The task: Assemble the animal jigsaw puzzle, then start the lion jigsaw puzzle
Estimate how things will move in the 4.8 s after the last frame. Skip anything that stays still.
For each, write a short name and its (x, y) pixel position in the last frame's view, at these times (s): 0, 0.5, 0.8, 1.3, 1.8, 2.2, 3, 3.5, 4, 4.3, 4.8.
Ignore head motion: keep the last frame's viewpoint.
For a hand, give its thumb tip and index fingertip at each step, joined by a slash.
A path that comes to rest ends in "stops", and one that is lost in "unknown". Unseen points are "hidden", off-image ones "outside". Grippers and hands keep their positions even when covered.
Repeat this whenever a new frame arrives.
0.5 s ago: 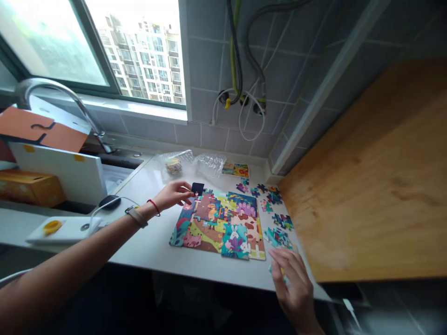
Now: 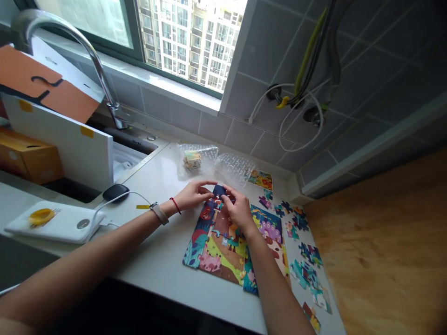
left hand: (215, 196)/(218, 185) (207, 195)/(213, 192) (207, 206)/(213, 193) (208, 208)/(213, 194) (210, 212)/(215, 195) (210, 212)/(215, 196) (205, 226)/(215, 190) (203, 228)/(214, 196) (211, 209)/(214, 190) (212, 210)/(215, 195) (214, 210)/(217, 202)
right hand: (222, 195)/(219, 185) (217, 197)/(214, 189) (216, 197)/(212, 190) (216, 198)/(213, 194) (220, 199)/(215, 195) (230, 198)/(221, 193) (212, 217)/(219, 197) (219, 229)/(226, 206) (260, 224)/(260, 213) (274, 237)/(272, 227) (271, 235)/(268, 223)

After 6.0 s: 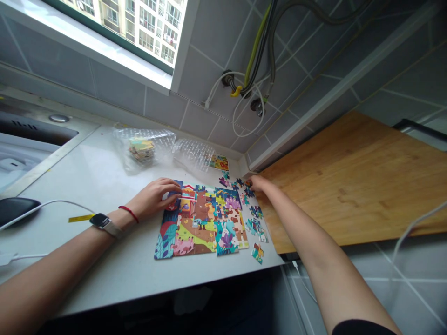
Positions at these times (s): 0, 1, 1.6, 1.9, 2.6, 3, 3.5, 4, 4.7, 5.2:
blue puzzle piece with tabs: (248, 183) (235, 182) (196, 211) (213, 201) (219, 185) (214, 190) (210, 191) hidden hidden hidden
brown horse puzzle section: (205, 207) (205, 207) (205, 207) (205, 207) (205, 207) (205, 207) (205, 207) (201, 208) (199, 215) (194, 215)
teal rabbit puzzle section: (226, 237) (226, 237) (226, 237) (226, 237) (226, 237) (226, 237) (226, 237) (226, 237) (220, 259) (217, 265)
right hand: (248, 192)/(245, 184) (238, 182)/(240, 176) (200, 207)/(195, 202) (216, 203)/(213, 194) (215, 190)/(218, 179) (213, 184)/(216, 186) (209, 188)/(211, 186) (194, 218)/(201, 195) (193, 228)/(196, 205) (186, 231)/(189, 206)

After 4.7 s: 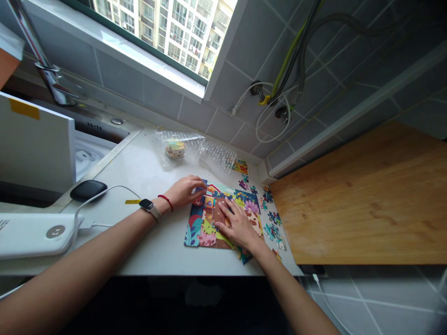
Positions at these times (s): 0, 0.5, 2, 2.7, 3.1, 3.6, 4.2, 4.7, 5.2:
left hand: (205, 190)/(206, 190) (203, 194)/(205, 190) (200, 204)/(204, 192) stops
right hand: (215, 223)/(218, 204) (209, 226)/(212, 203) (211, 206)/(213, 194) (210, 206)/(211, 194) (211, 211)/(209, 193) (209, 233)/(206, 208) (210, 232)/(208, 210) (211, 230)/(208, 213) (210, 232)/(205, 216)

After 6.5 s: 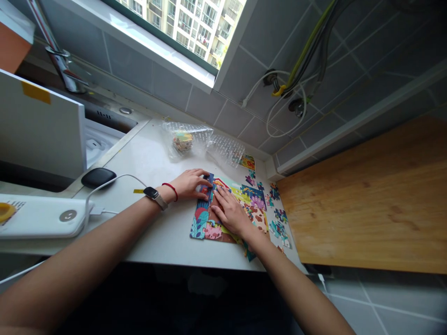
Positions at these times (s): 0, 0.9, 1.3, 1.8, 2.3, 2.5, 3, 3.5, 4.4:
left hand: (207, 198)/(212, 187) (208, 194)/(208, 188) (205, 230)/(221, 207) (207, 245)/(230, 221) (206, 249)/(228, 223) (207, 244)/(227, 221) (203, 230)/(214, 202) (194, 236)/(204, 208) (199, 224)/(204, 209)
right hand: (213, 206)/(212, 191) (215, 205)/(215, 189) (246, 240)/(240, 226) (275, 260)/(266, 247) (218, 237)/(219, 218) (223, 237)/(220, 219) (227, 238)/(222, 219) (230, 236)/(226, 216) (234, 240)/(227, 224)

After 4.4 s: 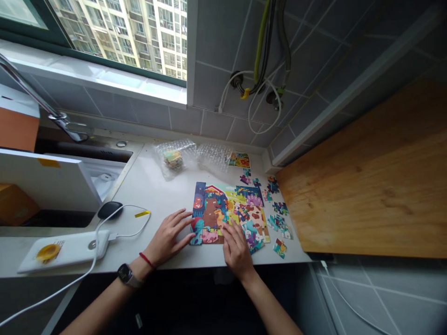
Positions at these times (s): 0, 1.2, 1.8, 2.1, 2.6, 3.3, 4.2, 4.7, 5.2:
left hand: (193, 233)/(196, 219) (200, 185)/(203, 188) (201, 185)/(203, 189) (201, 185)/(203, 189) (201, 185)/(203, 189) (206, 194)/(210, 193) (205, 191)/(208, 189) (199, 187)/(203, 184) (196, 182)/(200, 182)
right hand: (229, 241)/(219, 228) (241, 216)/(245, 210) (231, 207)/(236, 211) (229, 208)/(234, 210) (229, 210)/(236, 208) (232, 199)/(237, 201) (229, 200)/(227, 196) (244, 232)/(239, 228) (233, 246)/(240, 224)

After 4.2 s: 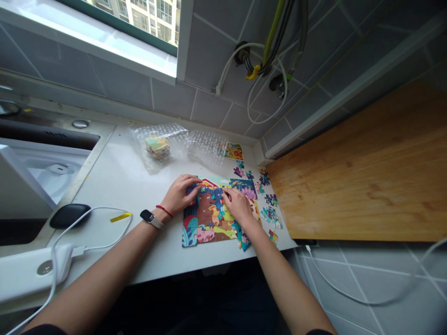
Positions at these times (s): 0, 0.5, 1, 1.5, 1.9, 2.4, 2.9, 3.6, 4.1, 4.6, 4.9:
teal rabbit puzzle section: (242, 236) (249, 234) (248, 239) (249, 244) (248, 242) (245, 234) (239, 226) (238, 227) (235, 229) stops
left hand: (201, 187)/(204, 185) (195, 182)/(199, 179) (191, 177)/(195, 177) (191, 177)/(193, 176) (190, 177)/(192, 176) (192, 178)/(193, 177) (194, 180)/(196, 180) stops
right hand: (225, 195)/(223, 190) (243, 228)/(238, 225) (231, 243)/(237, 220) (236, 236)/(248, 218) (238, 244)/(244, 224) (231, 239)/(236, 222) (232, 236)/(232, 215) (235, 232)/(228, 210) (233, 235)/(230, 212) (231, 235)/(228, 212) (230, 231)/(222, 220)

